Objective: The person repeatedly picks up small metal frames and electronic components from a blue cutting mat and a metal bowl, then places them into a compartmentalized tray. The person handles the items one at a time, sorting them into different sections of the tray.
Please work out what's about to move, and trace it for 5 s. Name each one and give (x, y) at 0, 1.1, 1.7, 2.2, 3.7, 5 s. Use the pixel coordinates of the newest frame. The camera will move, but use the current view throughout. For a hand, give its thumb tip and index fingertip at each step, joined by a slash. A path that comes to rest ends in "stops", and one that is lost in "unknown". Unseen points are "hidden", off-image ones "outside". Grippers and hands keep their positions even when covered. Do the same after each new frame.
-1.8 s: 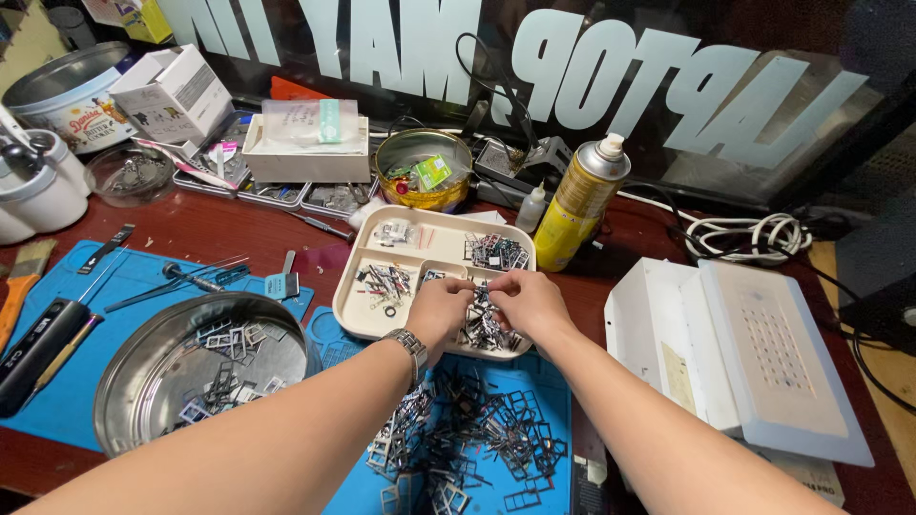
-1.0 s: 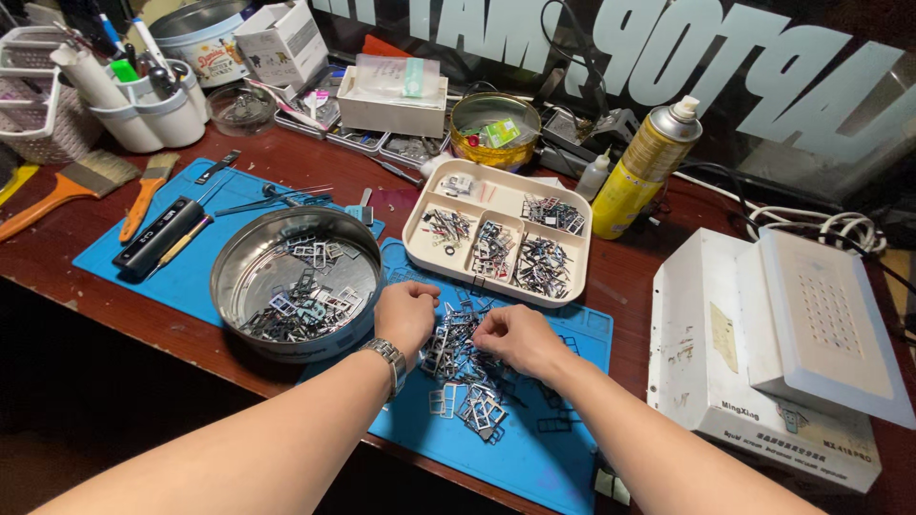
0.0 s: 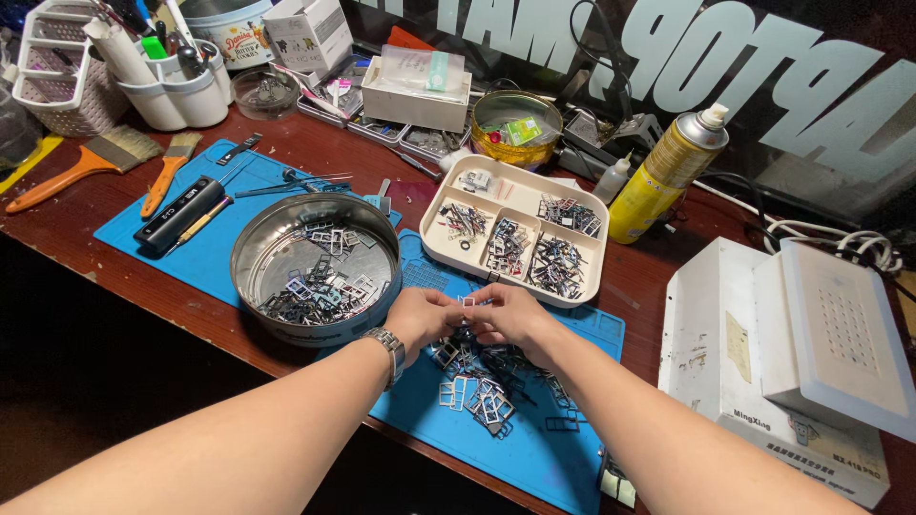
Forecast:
silver SIM card tray: (467, 303) (486, 285) hidden hidden hidden hidden
left hand: (466, 312)/(461, 313) (479, 293)/(476, 291) (501, 268)/(508, 270) (497, 267)/(509, 264) (498, 366)/(498, 362) (495, 363)/(489, 357)
right hand: (468, 313)/(470, 309) (484, 301)/(482, 300) (527, 267)/(533, 261) (531, 254)/(532, 253) (520, 377)/(530, 374) (519, 366)/(528, 365)

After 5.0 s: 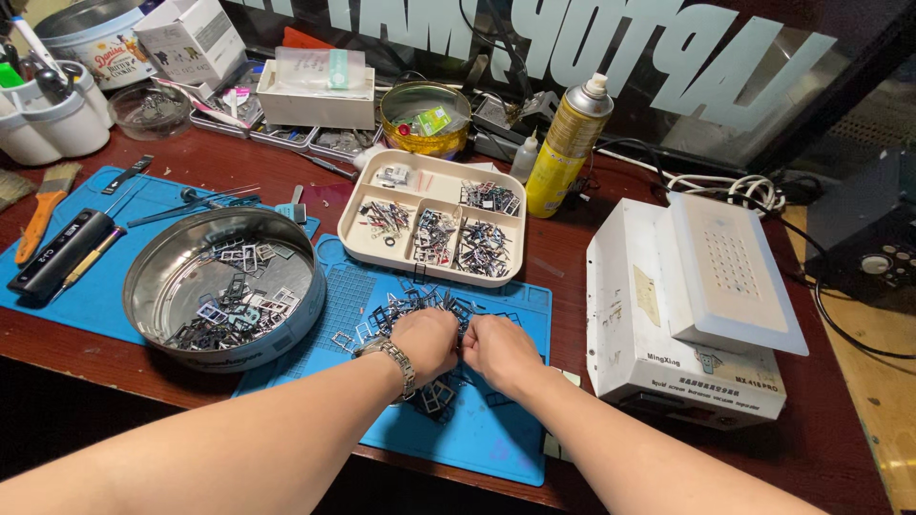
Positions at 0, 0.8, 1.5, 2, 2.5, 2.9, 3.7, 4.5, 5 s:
small thin metal component: hidden hidden (471, 303) (477, 271) (492, 261) hidden hidden hidden hidden
left hand: (446, 353)/(440, 348) (444, 358)/(436, 347) (467, 306)/(457, 316) (475, 277)/(467, 280) (492, 264)/(497, 261) (489, 268)/(487, 273) (426, 331)/(424, 328) (443, 359)/(444, 350) (457, 359)/(450, 336)
right hand: (470, 352)/(477, 349) (462, 363)/(474, 355) (476, 301)/(475, 307) (485, 273)/(480, 265) (498, 265)/(493, 261) (491, 273)/(488, 274) (481, 351)/(483, 345) (457, 367)/(463, 356) (467, 357)/(471, 349)

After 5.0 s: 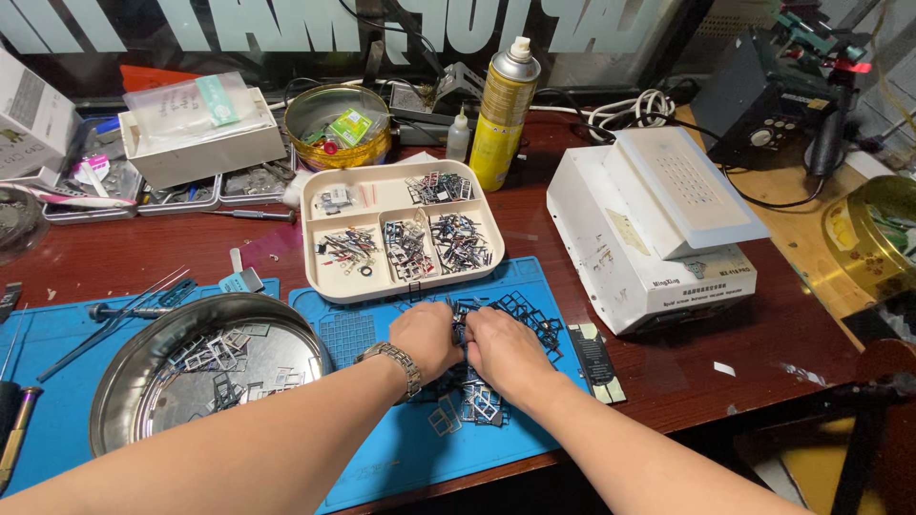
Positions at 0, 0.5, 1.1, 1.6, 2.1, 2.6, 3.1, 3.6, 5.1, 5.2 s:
small dark metal frame: hidden hidden hidden hidden hidden hidden hidden (477, 306) (436, 224) (432, 227)
left hand: (460, 351)/(443, 333) (462, 303)/(458, 310) (448, 291)/(452, 293) (457, 300)/(454, 299) (448, 250)/(448, 248) (480, 276)/(478, 284) (457, 332)/(461, 321) (472, 309)/(472, 316) (408, 258)/(417, 259) (404, 254)/(415, 257)
right hand: (472, 346)/(473, 337) (474, 308)/(468, 309) (475, 288)/(471, 292) (464, 291)/(462, 295) (479, 252)/(477, 265) (502, 265)/(502, 270) (489, 335)/(489, 332) (480, 314)/(478, 313) (442, 229)/(449, 229) (435, 231)/(443, 233)

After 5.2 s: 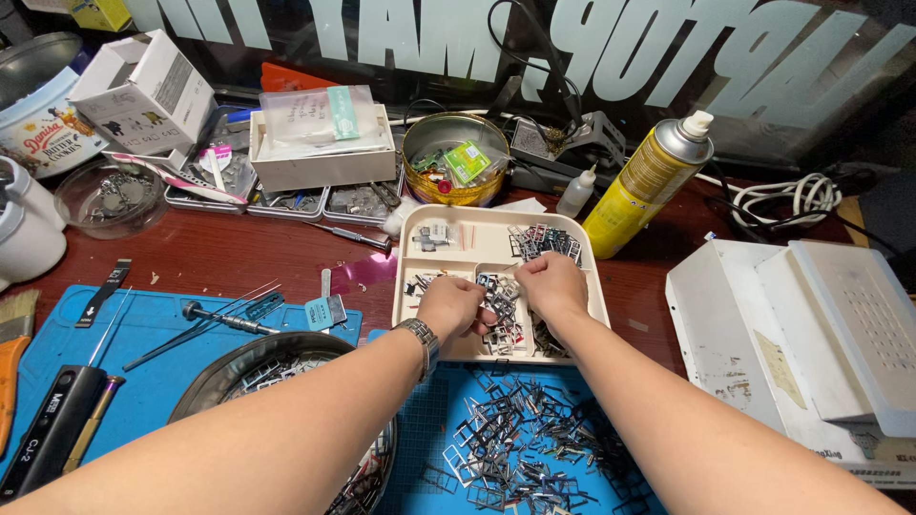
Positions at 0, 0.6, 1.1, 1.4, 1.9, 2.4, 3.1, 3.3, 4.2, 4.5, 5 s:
small dark metal component: hidden hidden hidden hidden hidden (545, 377) (550, 361) (550, 359) hidden hidden hidden
left hand: (480, 290)/(489, 294) (505, 310)/(519, 308) (533, 361)/(530, 371) (520, 393)/(514, 386) (529, 399)/(526, 392) (540, 375)/(535, 381) (549, 365)/(546, 365) (554, 362)/(552, 362) (524, 306)/(529, 301) (545, 315)/(544, 325) (570, 387)/(567, 390)
right hand: (517, 273)/(525, 276) (528, 299)/(532, 303) (554, 346)/(552, 351) (563, 391)/(565, 392) (558, 412)/(561, 409) (556, 383)/(551, 370) (562, 357)/(553, 355) (563, 351)/(556, 351) (563, 293)/(558, 286) (573, 291)/(567, 304) (626, 384)/(619, 378)

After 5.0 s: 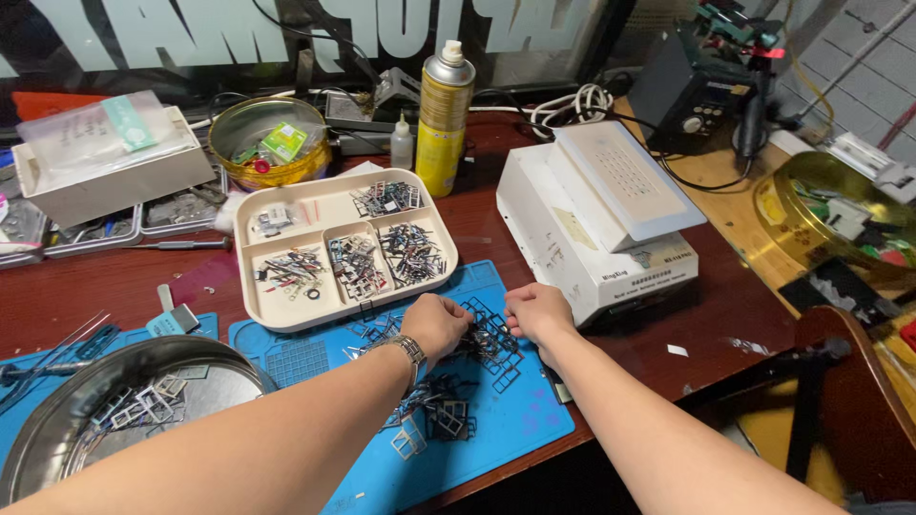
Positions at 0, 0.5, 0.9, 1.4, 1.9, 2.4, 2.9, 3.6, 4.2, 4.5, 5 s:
black SIM card tray: hidden hidden hidden hidden hidden hidden hidden (451, 294) (414, 253) (400, 241) (397, 233)
left hand: (466, 322)/(465, 326) (458, 342)/(478, 334) (484, 333)/(482, 339) (470, 330)/(466, 335) (483, 324)/(482, 311) (495, 345)/(484, 329) (478, 321)/(469, 316) (445, 294)/(444, 298) (407, 260)/(403, 262) (398, 257)/(391, 251) (395, 245)/(395, 241)
right hand: (511, 302)/(505, 300) (496, 345)/(510, 333) (494, 326)/(497, 326) (501, 333)/(519, 324) (514, 333)/(530, 320) (512, 350)/(524, 340) (503, 340)/(513, 338) (455, 304)/(455, 296) (425, 268)/(419, 259) (409, 255)/(408, 247) (402, 234)/(404, 227)

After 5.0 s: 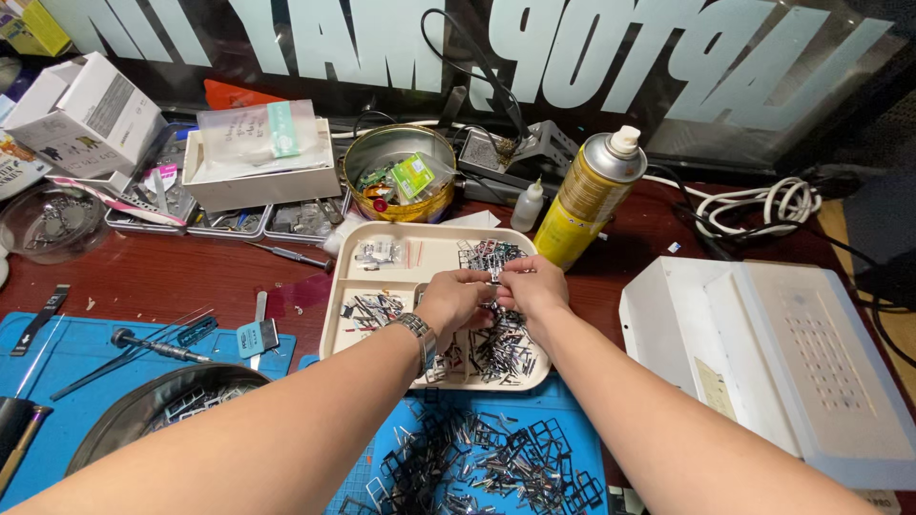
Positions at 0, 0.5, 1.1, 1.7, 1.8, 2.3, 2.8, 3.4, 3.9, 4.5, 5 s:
silver SIM card tray: hidden hidden hidden hidden hidden (500, 472) (505, 458) (489, 370) hidden hidden hidden
left hand: (489, 289)/(492, 282) (496, 296)/(502, 303) (479, 342)/(486, 349) (463, 416)/(464, 412) (474, 440)/(476, 431) (485, 472)/(488, 453) (490, 464)/(489, 451) (484, 373)/(479, 382) (433, 335)/(435, 345) (452, 343)/(455, 368) (476, 422)/(472, 419)
right hand: (501, 277)/(505, 269) (513, 285)/(513, 287) (505, 348)/(502, 350) (490, 414)/(493, 410) (500, 428)/(504, 429) (512, 476)/(527, 474) (517, 461)/(530, 459) (495, 373)/(494, 373) (460, 320)/(466, 321) (478, 330)/(481, 333) (509, 426)/(512, 429)

